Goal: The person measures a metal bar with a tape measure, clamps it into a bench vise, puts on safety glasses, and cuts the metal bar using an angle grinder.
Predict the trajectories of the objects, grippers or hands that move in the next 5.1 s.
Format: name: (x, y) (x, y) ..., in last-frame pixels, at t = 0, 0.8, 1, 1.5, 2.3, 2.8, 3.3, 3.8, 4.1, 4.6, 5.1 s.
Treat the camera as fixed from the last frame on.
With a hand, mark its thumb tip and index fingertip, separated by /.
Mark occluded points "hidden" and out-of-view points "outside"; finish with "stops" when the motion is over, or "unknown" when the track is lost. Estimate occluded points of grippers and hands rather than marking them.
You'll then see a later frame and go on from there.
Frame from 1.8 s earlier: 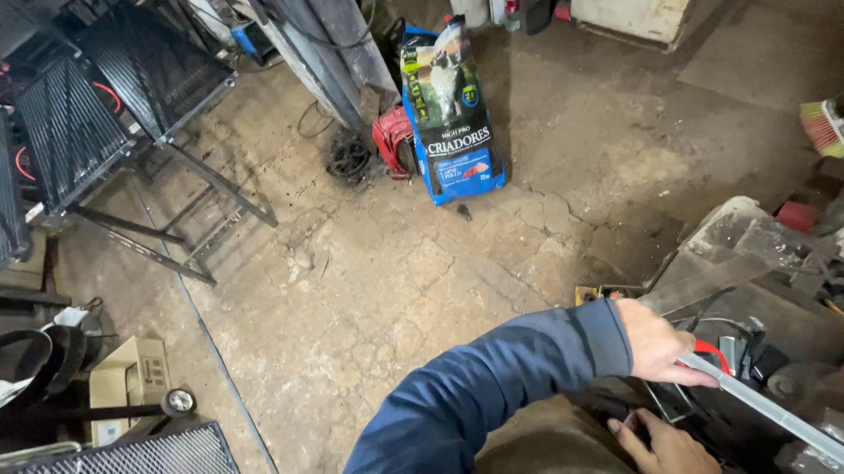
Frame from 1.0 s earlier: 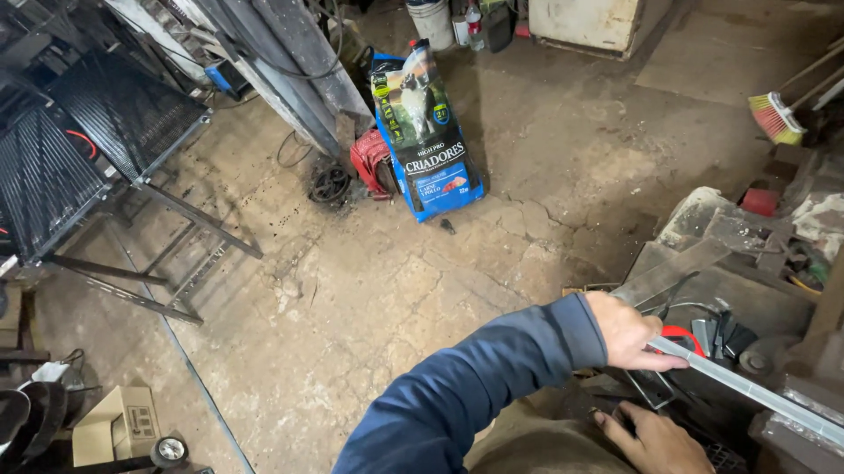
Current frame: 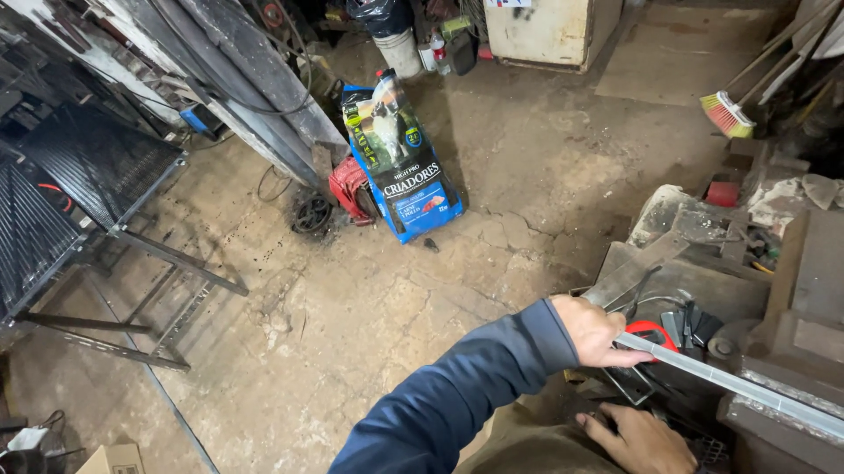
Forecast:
long grey metal bar: (738, 384) (742, 389) (743, 390) (744, 389) (745, 390) (744, 392) (744, 391) (745, 390) (745, 389) (745, 391) (759, 404)
left hand: (645, 365)/(602, 334) (645, 366)/(600, 333) (645, 367)/(599, 335) (645, 367)/(599, 334) (647, 369)/(601, 336) (647, 369)/(601, 337) (647, 369)/(602, 335) (649, 367)/(602, 336) (651, 367)/(606, 336) (652, 368)/(607, 336) (647, 376)/(617, 346)
right hand: (581, 419)/(601, 415) (581, 420)/(599, 431) (581, 420)/(597, 432) (580, 420)/(601, 422) (582, 421)/(600, 433) (583, 423)/(601, 427) (582, 423)/(600, 434) (585, 422)/(603, 424) (585, 420)/(605, 422) (587, 424)/(604, 423) (579, 426)/(601, 436)

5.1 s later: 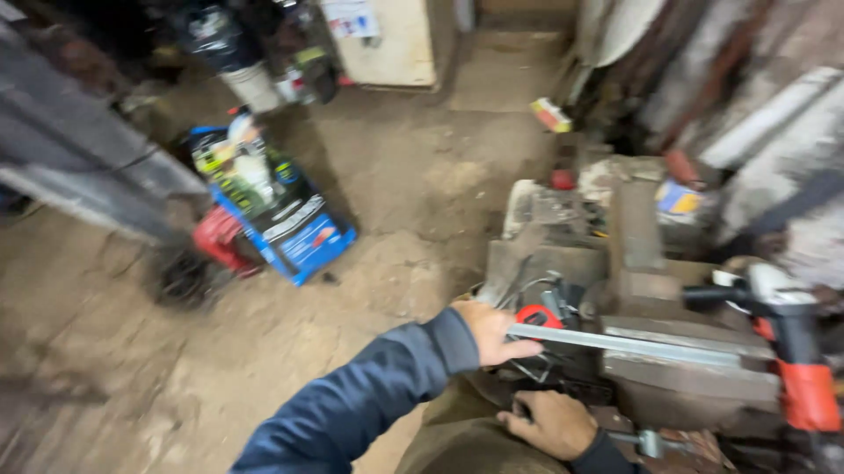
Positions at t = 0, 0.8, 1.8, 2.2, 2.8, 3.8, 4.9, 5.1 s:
long grey metal bar: (620, 345) (637, 355) (665, 344) (663, 377) (662, 409) (779, 403) (786, 409) (797, 413)
steel vise handle: (622, 438) (657, 448) (693, 455) (693, 455) (693, 455) outside (613, 473) (584, 464)
left hand: (538, 353)/(510, 333) (524, 353)/(508, 347) (533, 349)/(518, 345) (524, 374)/(522, 372) (632, 351)/(658, 344) (771, 388)/(759, 389) (776, 396)/(772, 399) (783, 397)/(777, 401)
right hand: (503, 418)/(523, 419) (510, 410)/(537, 398) (571, 463)/(576, 471) (542, 380)/(540, 389) (559, 402)/(559, 424) outside outside/(655, 467) (559, 471)/(564, 452)

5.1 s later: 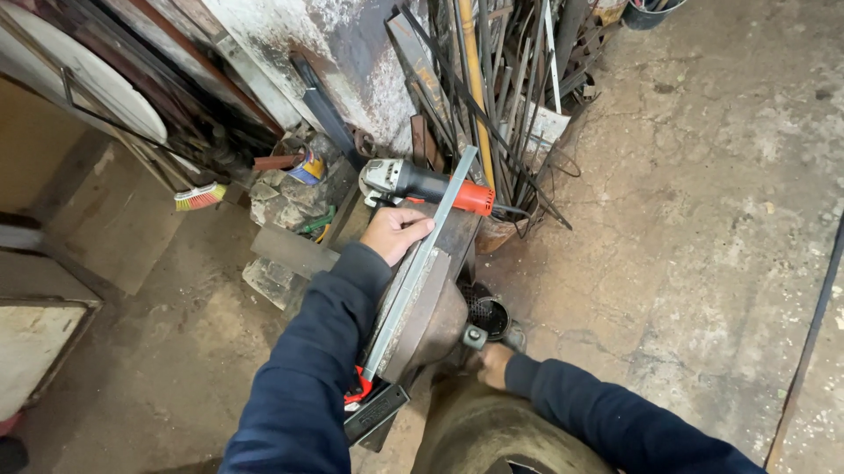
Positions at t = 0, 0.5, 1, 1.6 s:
steel vise handle: (480, 345) (448, 396) (448, 383) (445, 294)
left hand: (430, 226)/(434, 227) (432, 224)/(434, 224) (358, 243)/(356, 228) (411, 335)/(460, 321)
right hand: (481, 373)/(468, 362) (430, 459)/(418, 432) outside/(433, 445) (452, 415)/(444, 378)

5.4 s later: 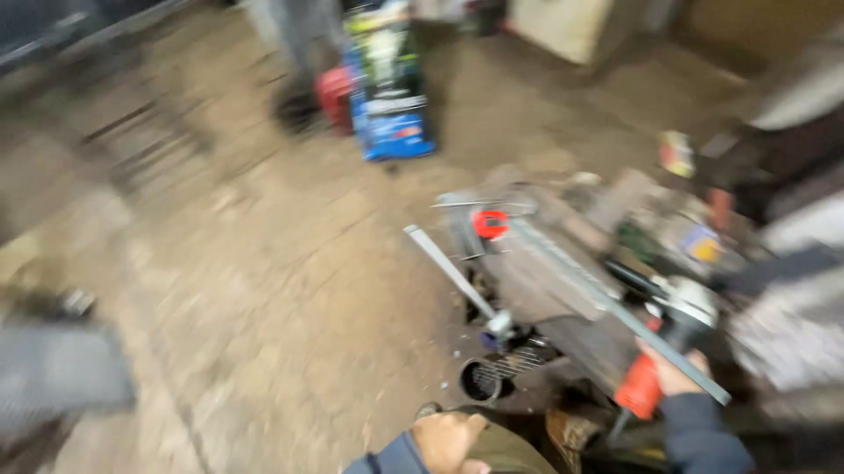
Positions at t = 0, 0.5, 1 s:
orange and black angle grinder: (670, 342) (641, 371) (605, 406)
left hand: outside/(480, 428) outside/(470, 456) outside

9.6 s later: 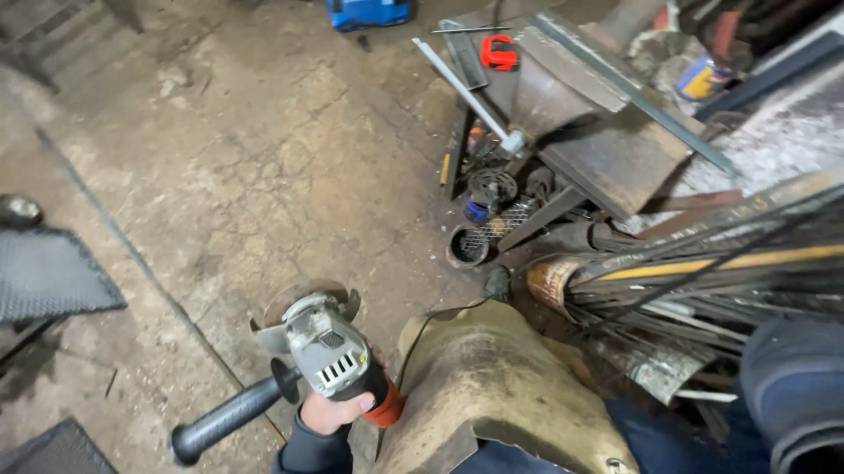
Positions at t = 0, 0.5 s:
orange and black angle grinder: (343, 365) (411, 304)
left hand: (370, 398)/(371, 352) (432, 342)/(428, 319)

